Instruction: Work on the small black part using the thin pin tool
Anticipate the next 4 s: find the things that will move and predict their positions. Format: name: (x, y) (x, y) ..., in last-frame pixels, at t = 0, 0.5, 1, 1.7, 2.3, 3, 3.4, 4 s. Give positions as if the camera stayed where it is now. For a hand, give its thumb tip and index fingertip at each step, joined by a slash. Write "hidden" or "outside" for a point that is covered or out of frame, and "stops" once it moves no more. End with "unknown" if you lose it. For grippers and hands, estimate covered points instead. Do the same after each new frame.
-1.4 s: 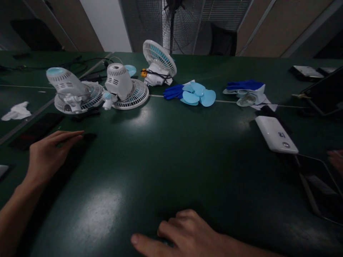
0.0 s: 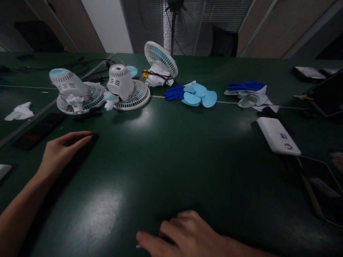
thin pin tool with black handle: (161, 241) (177, 215) (200, 198) (197, 194) (199, 198) (193, 198) (193, 196) (196, 193)
small black part with green circuit board: (93, 136) (138, 164) (170, 186) (170, 189) (170, 188) (169, 188) (172, 188) (170, 185)
left hand: (92, 139)/(89, 134) (137, 168)/(139, 162) (169, 192)/(174, 183) (171, 194)/(175, 188) (170, 193)/(175, 187) (171, 195)/(175, 189) (172, 195)/(175, 187) (169, 189)/(176, 184)
right hand: outside/(140, 236) (174, 220)/(170, 214) (196, 200)/(189, 195) (192, 196)/(186, 193) (194, 198)/(187, 196) (189, 199)/(182, 195) (189, 197)/(182, 192) (190, 194)/(184, 189)

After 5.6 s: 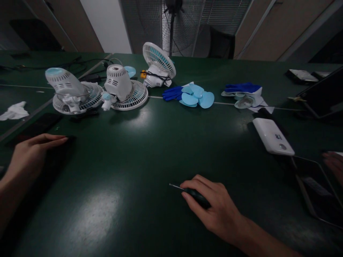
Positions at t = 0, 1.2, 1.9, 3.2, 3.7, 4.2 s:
thin pin tool with black handle: (191, 193) (196, 200) (189, 204) (193, 196) stops
small black part with green circuit board: (70, 139) (168, 194) (169, 193) (75, 135) stops
left hand: (75, 139)/(70, 139) (166, 199)/(170, 193) (168, 199)/(173, 192) (71, 140)/(74, 133) (72, 139)/(72, 132) (74, 139)/(75, 133)
right hand: (187, 195)/(180, 189) (191, 201)/(185, 200) (185, 207)/(177, 203) (188, 199)/(181, 192) stops

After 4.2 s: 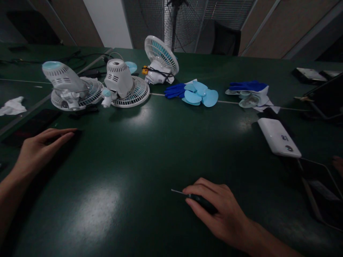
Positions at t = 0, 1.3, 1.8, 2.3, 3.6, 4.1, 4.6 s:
small black part with green circuit board: (76, 133) (76, 135) (76, 135) (74, 133) (75, 133) (82, 133) (170, 185)
left hand: (73, 137)/(74, 131) (65, 134)/(59, 124) (68, 135)/(61, 128) (73, 139)/(70, 130) (72, 137)/(71, 132) (82, 136)/(83, 131) (166, 188)/(172, 182)

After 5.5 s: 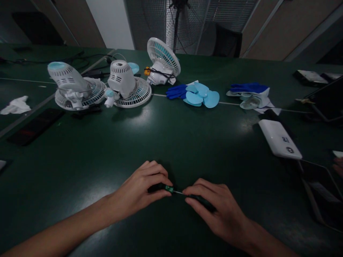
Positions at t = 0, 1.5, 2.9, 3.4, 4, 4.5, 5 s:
small black part with green circuit board: (169, 188) (172, 190) (73, 130) (72, 131) (75, 130) (77, 131) (79, 130)
left hand: (170, 195)/(174, 188) (171, 198)/(173, 193) (69, 132)/(63, 126) (63, 130)/(56, 124) (74, 134)/(68, 129) (76, 133)/(70, 129) (77, 133)/(75, 128)
right hand: (190, 199)/(184, 195) (183, 195)/(179, 194) (187, 196)/(183, 195) stops

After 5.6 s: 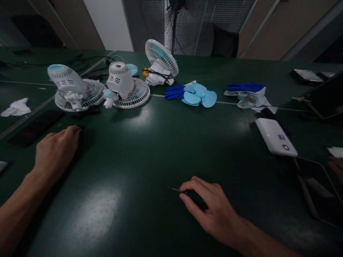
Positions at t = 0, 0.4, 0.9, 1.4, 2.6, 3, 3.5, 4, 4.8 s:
small black part with green circuit board: (81, 128) (80, 128) (74, 129) (70, 130) (80, 127) stops
left hand: (82, 135)/(78, 131) (81, 134)/(77, 130) (75, 132)/(69, 128) (65, 129)/(59, 126) (66, 128)/(65, 122) (68, 130)/(64, 125) (75, 131)/(70, 128) (79, 126)/(76, 123) (79, 126)/(78, 122)

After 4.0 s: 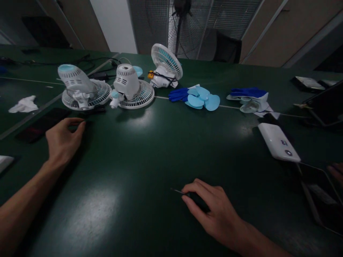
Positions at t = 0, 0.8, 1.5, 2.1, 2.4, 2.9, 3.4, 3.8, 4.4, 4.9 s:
thin pin tool with black handle: (192, 196) (192, 196) (192, 197) (192, 197) (192, 197) (203, 196) (201, 199) (200, 196) (201, 194) (202, 194)
small black part with green circuit board: (87, 124) (88, 123) (91, 123) (93, 128) (106, 135) (174, 189) (174, 191) (172, 190) (164, 182) (83, 129)
left hand: (86, 124)/(83, 121) (87, 124)/(85, 120) (89, 128)/(85, 123) (93, 133)/(91, 128) (107, 139)/(107, 133) (172, 195)/(184, 177) (173, 194)/(178, 189) (173, 196)/(178, 190) (154, 181)/(161, 178) (75, 135)/(76, 130)
right hand: (188, 198)/(183, 196) (187, 198)/(183, 196) (187, 200)/(183, 196) (187, 200)/(183, 197) (187, 199)/(183, 195) (197, 199)/(191, 193) (197, 199)/(190, 197) (196, 198)/(189, 194) (197, 196)/(190, 192) (196, 194)/(190, 191)

